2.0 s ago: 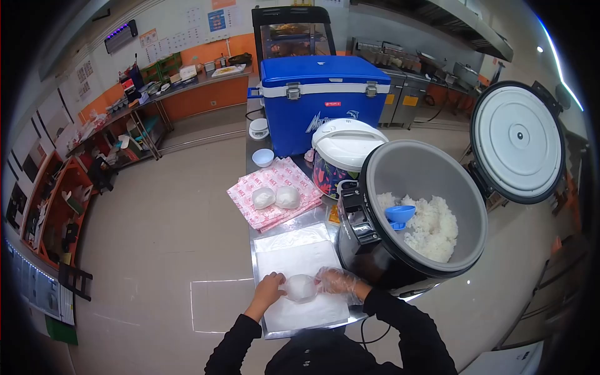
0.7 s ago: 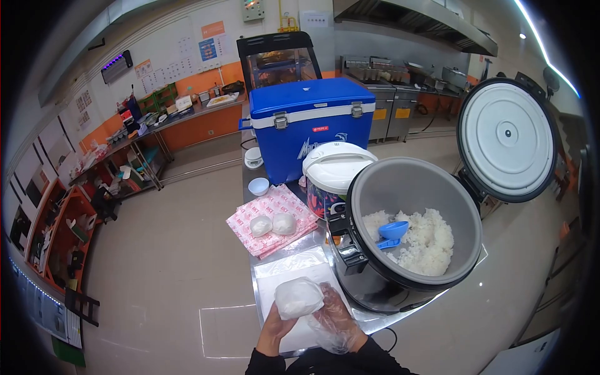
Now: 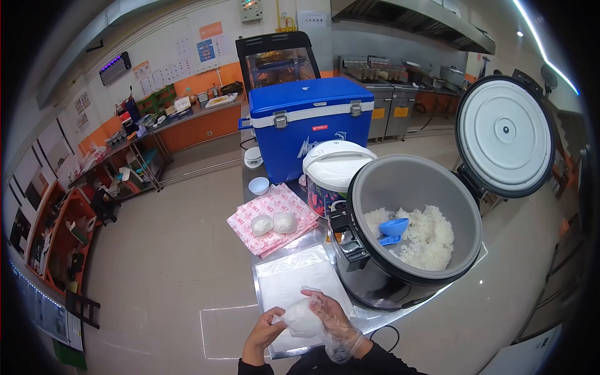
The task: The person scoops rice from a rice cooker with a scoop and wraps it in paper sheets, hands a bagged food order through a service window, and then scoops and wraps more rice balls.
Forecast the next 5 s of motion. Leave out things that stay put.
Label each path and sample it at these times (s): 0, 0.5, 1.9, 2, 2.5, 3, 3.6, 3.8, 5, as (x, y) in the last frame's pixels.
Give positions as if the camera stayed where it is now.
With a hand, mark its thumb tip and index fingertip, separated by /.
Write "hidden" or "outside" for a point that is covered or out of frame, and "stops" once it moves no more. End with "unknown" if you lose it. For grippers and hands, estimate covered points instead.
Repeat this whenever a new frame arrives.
paper-wrapped rice ball: (303, 318) (300, 310) (287, 245) stops
blue plastic rice scoop: (394, 229) (394, 229) (419, 185) (423, 183) (407, 154) (433, 204) (441, 234) (430, 258) (408, 235)
left hand: (285, 324)/(284, 311) (289, 318)/(293, 307) (439, 231)/(417, 205) (446, 232)/(424, 212) (441, 200)/(433, 194) (387, 267)/(326, 236) (379, 267)/(325, 240) (379, 270)/(325, 243) (352, 262)/(341, 244)
right hand: (309, 304)/(303, 293) (300, 304)/(307, 287) (432, 171)/(437, 171) (438, 169)/(442, 170) (460, 176)/(452, 163) (449, 205)/(445, 190) (453, 229)/(453, 227) (443, 247)/(442, 245) (421, 220)/(402, 209)

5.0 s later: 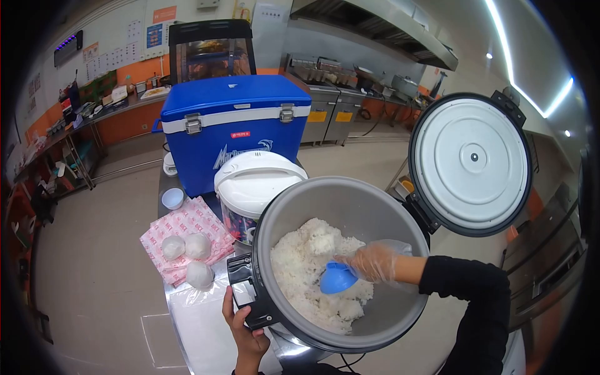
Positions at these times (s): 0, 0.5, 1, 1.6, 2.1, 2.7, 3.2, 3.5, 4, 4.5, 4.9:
blue plastic rice scoop: (337, 277) (308, 277) (328, 265) (325, 281) (332, 268) (304, 294) (316, 304) (315, 297) (330, 263) (306, 263) (269, 341)
left hand: (258, 330)/(245, 304) (258, 330)/(244, 306) (258, 330)/(244, 305) (258, 331)/(245, 304) (259, 329)/(245, 304) (258, 328)/(245, 305) (253, 321)/(242, 296) (254, 319)/(243, 296) (213, 362)/(202, 346) (222, 374)/(205, 355) (219, 372)/(197, 353)
right hand: (355, 262)/(330, 247) (337, 268)/(307, 256) (350, 263)/(332, 247) (347, 276)/(333, 257) (348, 280)/(344, 274) (324, 304)/(331, 290) (339, 315)/(337, 297) (339, 307)/(337, 296) (346, 281)/(350, 290) (316, 280)/(323, 292) (299, 366)/(260, 367)

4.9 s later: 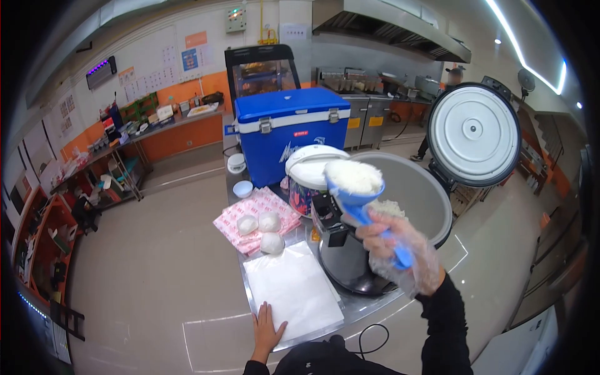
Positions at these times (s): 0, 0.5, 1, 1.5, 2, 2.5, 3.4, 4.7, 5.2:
blue plastic rice scoop: (359, 194) (302, 282) (289, 281) (289, 290) (289, 293) (299, 259) (400, 225) stops
left hand: (287, 323)/(269, 307) (285, 317)/(265, 299) (286, 322)/(257, 302) (284, 326)/(256, 307) (289, 321)/(265, 301) (291, 325)/(275, 307) (290, 329)/(286, 328) (269, 301)/(266, 293) (270, 293)/(267, 276)
right hand: (375, 208)/(354, 218) (306, 294)/(306, 289) (297, 298)/(297, 278) (301, 304)/(298, 285) (298, 308)/(299, 290) (321, 278)/(325, 248) (327, 312)/(321, 290) (309, 291)/(311, 290) (298, 280)/(301, 277)

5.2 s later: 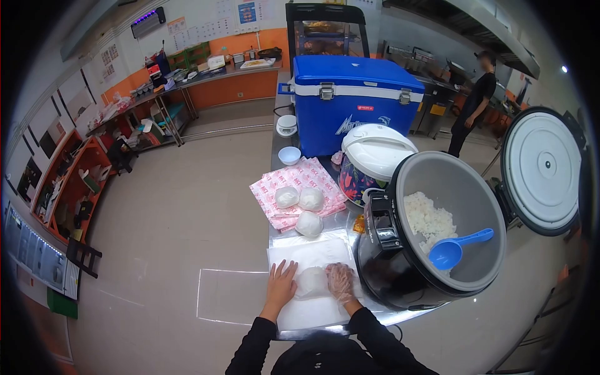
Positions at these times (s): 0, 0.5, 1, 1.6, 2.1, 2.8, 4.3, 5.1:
paper-wrapped rice ball: (312, 282) (318, 279) (320, 282) (317, 289) (315, 288) (314, 286) (310, 295) (332, 314)
left hand: (294, 281)/(296, 263) (299, 266)/(290, 247) (313, 261)/(307, 254) (314, 288)/(316, 284) (312, 293)/(312, 287) (296, 293)/(295, 285) (290, 312)/(301, 285) (321, 326)/(320, 313)
right hand: (327, 272)/(331, 270) (314, 298)/(312, 288) (316, 302)/(309, 287) (319, 292)/(328, 281) (321, 281)/(321, 275) (335, 299)/(332, 284) (330, 305)/(317, 288) (340, 304)/(321, 310)

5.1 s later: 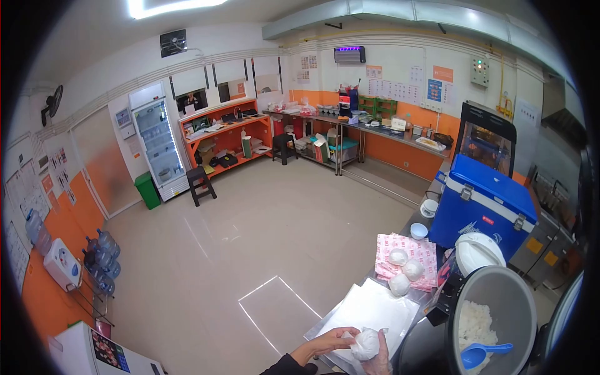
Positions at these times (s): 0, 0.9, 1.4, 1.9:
paper-wrapped rice ball: (365, 344) (382, 330) hidden hidden
left hand: (353, 341)/(360, 335) (313, 300)/(310, 295) unknown
right hand: (379, 336)/(362, 334) (389, 319)/(391, 322) unknown

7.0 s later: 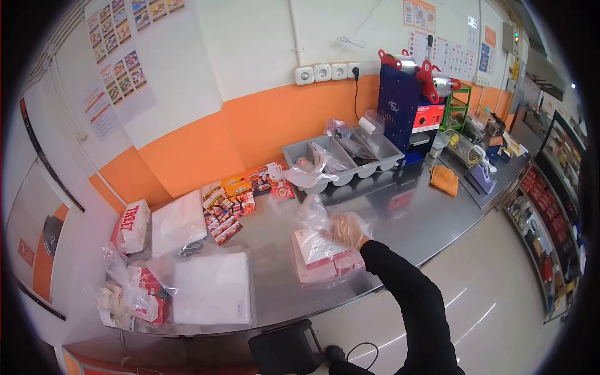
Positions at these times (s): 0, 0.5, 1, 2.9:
food order in clear plastic bag: hidden (306, 289) outside hidden

